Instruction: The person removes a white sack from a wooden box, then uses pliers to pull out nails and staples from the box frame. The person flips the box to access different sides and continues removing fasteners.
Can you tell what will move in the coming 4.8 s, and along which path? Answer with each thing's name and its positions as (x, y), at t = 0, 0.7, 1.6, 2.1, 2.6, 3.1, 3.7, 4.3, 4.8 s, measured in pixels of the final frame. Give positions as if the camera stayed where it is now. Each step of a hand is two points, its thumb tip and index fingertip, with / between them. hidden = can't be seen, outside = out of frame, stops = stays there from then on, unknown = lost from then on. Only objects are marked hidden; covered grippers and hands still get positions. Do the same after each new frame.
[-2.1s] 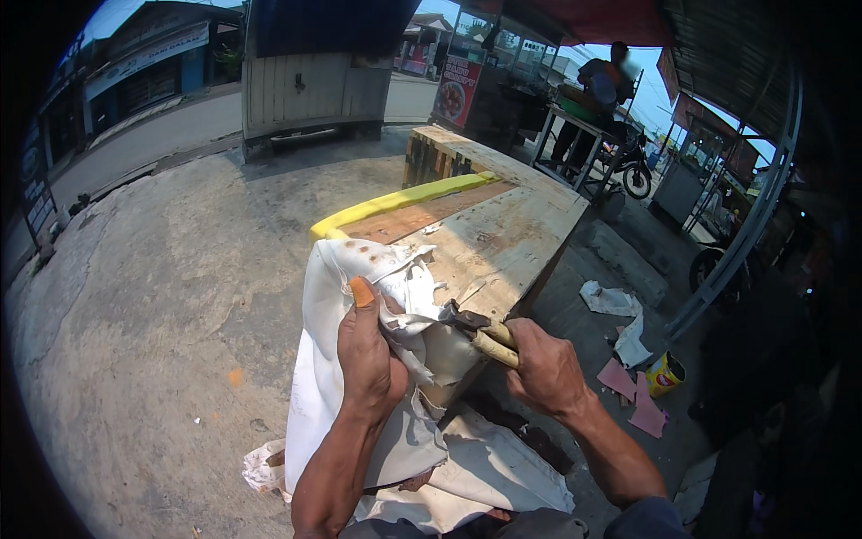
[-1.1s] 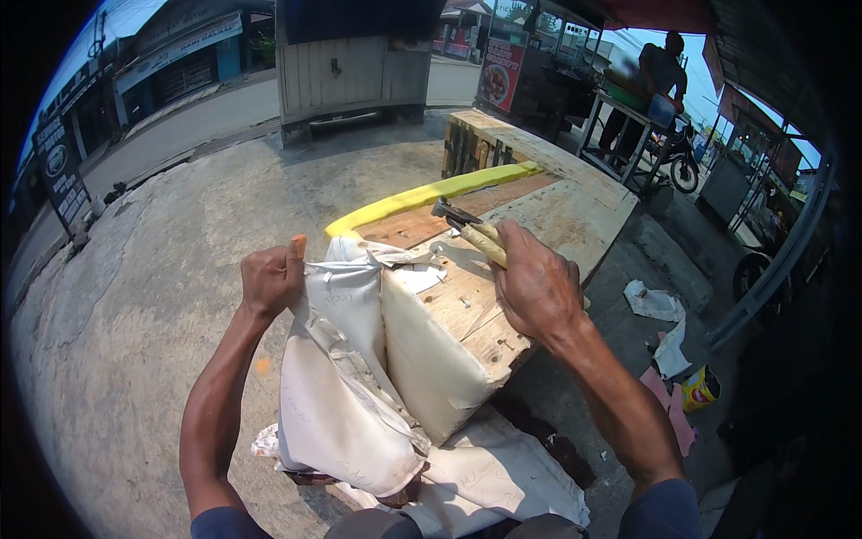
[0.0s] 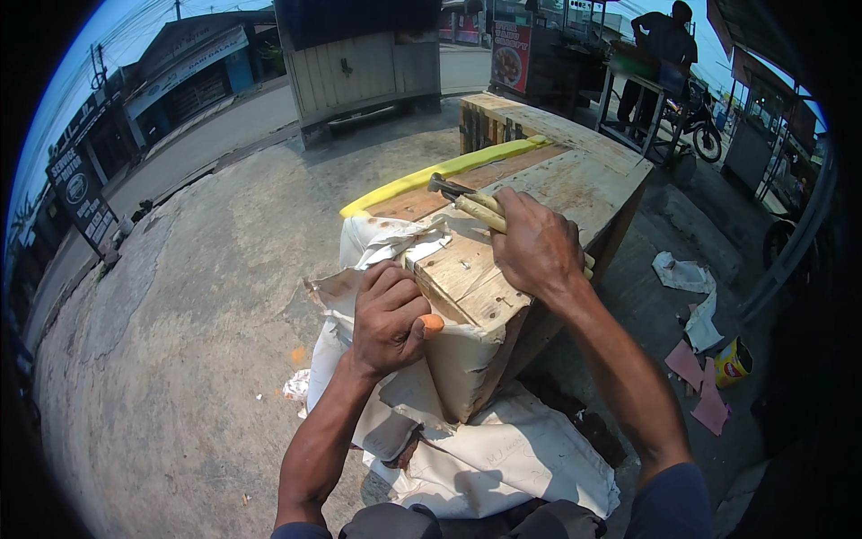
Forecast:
white fabric cover (sack): (361, 353) (361, 341) (361, 333) (359, 325) (352, 319) (350, 326) (356, 341) (357, 338) (357, 355)
left hand: (439, 315)/(421, 315) (460, 371)/(441, 353) (441, 379)/(434, 368) (424, 390)/(422, 372) (423, 379)/(424, 333) (420, 369)/(415, 348) (423, 391)/(415, 371) (435, 394)/(418, 355) (377, 241)/(368, 242)

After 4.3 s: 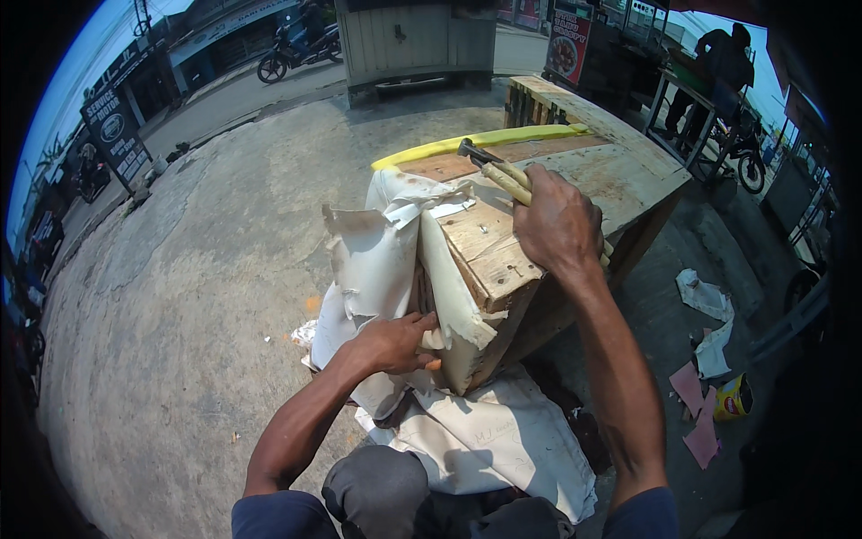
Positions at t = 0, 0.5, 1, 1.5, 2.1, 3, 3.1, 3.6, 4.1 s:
long-handled pliers with cream grips: (513, 183) (516, 182) (513, 191) (627, 239) (593, 247) (553, 221) (560, 213) (581, 239) (571, 214)
white fabric cover (sack): (370, 290) (366, 304) (378, 285) (403, 314) (433, 345) (437, 330) stops
wooden box frame with yellow foam edge: (566, 178) (566, 178) (560, 177) (561, 189) (599, 203) (583, 189) (583, 188) (579, 196) (575, 199)
left hand: (437, 358)/(428, 317) (403, 194)/(394, 196) (382, 143)/(379, 164) (409, 173)/(406, 210) (498, 189)/(482, 202) (477, 174)/(474, 195) stops
right hand: (527, 201)/(535, 187) (529, 206)/(537, 190) (525, 208)/(529, 188) (613, 235)/(620, 221) (614, 246)/(602, 231) (606, 209)/(581, 198) (610, 201)/(586, 185) (612, 244)/(623, 219) (614, 216)/(633, 188)

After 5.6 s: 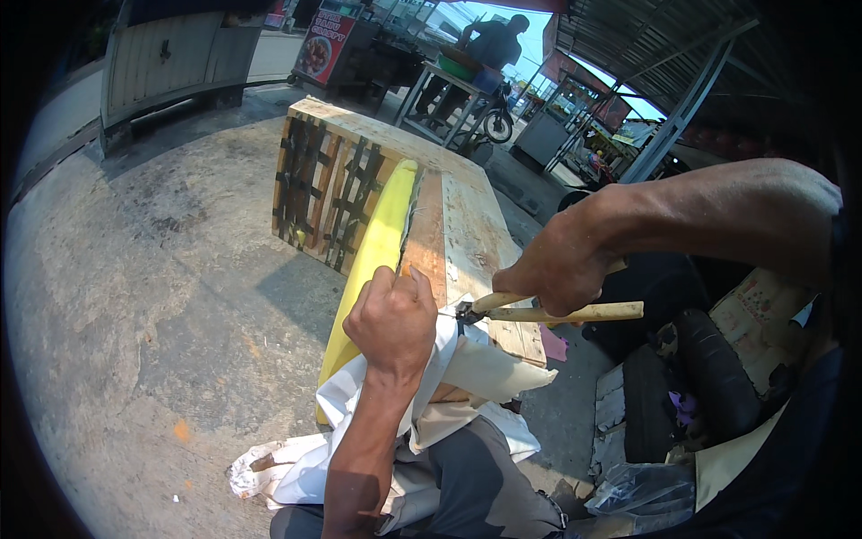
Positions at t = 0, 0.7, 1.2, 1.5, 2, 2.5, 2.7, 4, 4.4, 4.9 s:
long-handled pliers with cream grips: (525, 307) (513, 378) (453, 415) (436, 463) (462, 443) (468, 399) (452, 405) (476, 499) (458, 441) (401, 447)
white fabric cover (sack): (404, 404) (410, 379) (405, 388) (387, 389) (405, 410) (371, 416) (363, 416) (386, 419) (355, 420) (356, 405)
wooden box frame with yellow foam edge: (434, 232) (436, 232) (421, 246) (409, 244) (413, 231) stops
left hand: (412, 271)/(409, 295) (385, 270)/(387, 292) (380, 272)/(379, 299) (384, 254)/(376, 279) (390, 324)/(358, 322) (381, 335)/(350, 321) (366, 328)/(345, 338) (374, 349)/(337, 344) (403, 363)/(373, 355) (375, 372)/(368, 368)
right hand: (564, 305)/(530, 293) (507, 411)/(505, 397) (450, 426)/(447, 433) (445, 471)/(443, 470) (469, 468)/(447, 431) (491, 386)/(436, 394) (457, 405)/(431, 421) (475, 512)/(460, 494) (449, 452)/(432, 437) (403, 437)/(377, 427)

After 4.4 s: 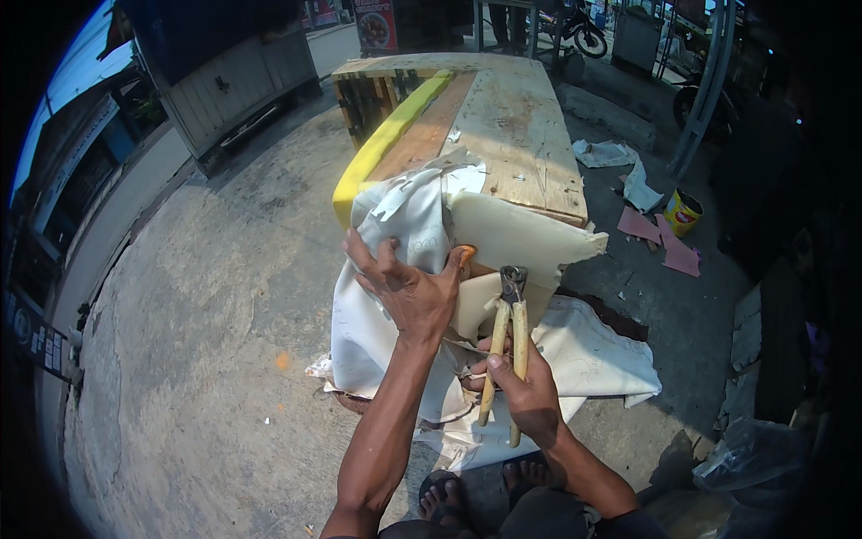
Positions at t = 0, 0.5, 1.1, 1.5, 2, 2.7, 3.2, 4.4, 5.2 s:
long-handled pliers with cream grips: (509, 344) (442, 347) (426, 339) (472, 365) (437, 315) (489, 343) (451, 301) (475, 268) (538, 178)
white fabric cover (sack): (384, 310) (391, 297) (388, 295) (405, 301) (399, 285) (417, 294) (415, 301) (402, 298) (365, 275)
left hand: (444, 251)/(390, 236) (415, 263)/(397, 255) (414, 267)/(392, 263) (413, 266)/(393, 262) (416, 266)/(393, 262) (391, 244)/(361, 236) (428, 204)/(376, 195) (408, 203)/(372, 207) (457, 229)/(448, 222)
right hand: (489, 354)/(482, 338) (436, 332)/(424, 325) (417, 317)/(405, 314) (468, 375)/(462, 342) (428, 293)/(413, 280) (480, 344)/(485, 310) (446, 289)/(433, 271) (466, 279)/(471, 246) (519, 197)/(525, 196)

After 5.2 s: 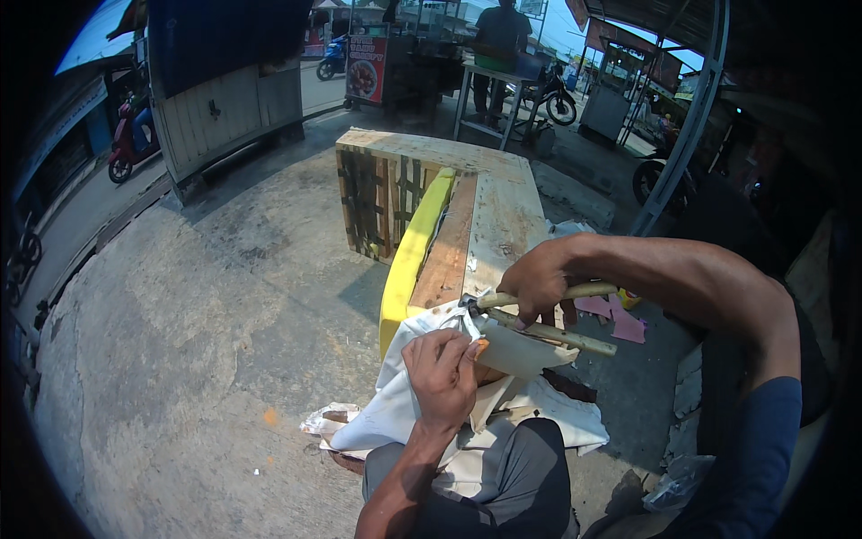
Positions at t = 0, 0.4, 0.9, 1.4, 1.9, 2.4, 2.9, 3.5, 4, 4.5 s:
long-handled pliers with cream grips: (532, 311) (530, 301) (486, 374) (513, 453) (566, 371) (469, 308) (483, 350) (495, 392) (556, 498) (583, 335)
white fabric cover (sack): (401, 377) (391, 381) (433, 365) (441, 367) (456, 393) (440, 394) (433, 393) (456, 391) (457, 437) (449, 426)
left hand: (473, 347)/(468, 342) (467, 340)/(464, 340) (434, 344)/(438, 344) (388, 314)/(403, 364) (461, 345)/(425, 327) (493, 334)/(489, 335) (495, 340)/(485, 337) (444, 353)/(443, 351) (404, 298)/(404, 298) (496, 361)/(480, 360)
right hand: (520, 329)/(519, 320) (515, 319)/(518, 312) (464, 361)/(468, 382) (503, 444)/(507, 440) (585, 390)/(547, 358) (514, 288)/(500, 292) (494, 323)/(503, 307) (481, 375)/(480, 398) (543, 509)/(547, 521) (586, 354)/(570, 328)

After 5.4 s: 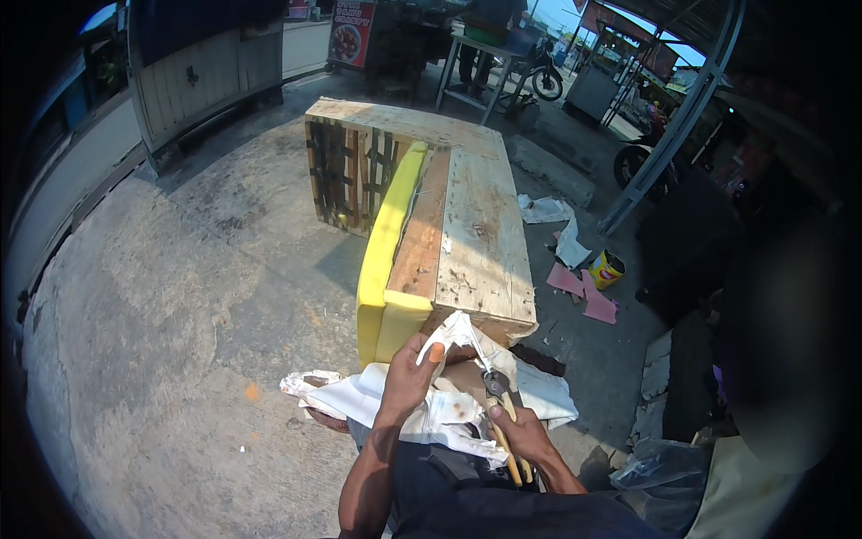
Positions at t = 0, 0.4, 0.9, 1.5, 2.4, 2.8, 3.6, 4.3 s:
long-handled pliers with cream grips: (508, 422) (531, 422) (548, 408) (438, 395) (451, 366) (464, 370) (529, 392) (581, 341)
white fabric cover (sack): (434, 402) (417, 403) (414, 405) (391, 419) (386, 412) (390, 412) (419, 422) (458, 426)
left hand: (442, 345)/(445, 353) (455, 444)/(444, 445) (459, 427)/(452, 421) (402, 466)/(402, 486) (371, 444)/(390, 461) (374, 442)/(391, 458) (378, 432)/(385, 452) (371, 262)/(375, 256)
right hand: (500, 357)/(504, 378) (514, 414)/(514, 415) (537, 402)/(530, 384) (433, 381)/(425, 374) (454, 342)/(435, 345) (455, 349)/(443, 351) (522, 394)/(528, 385) (576, 354)/(579, 318)

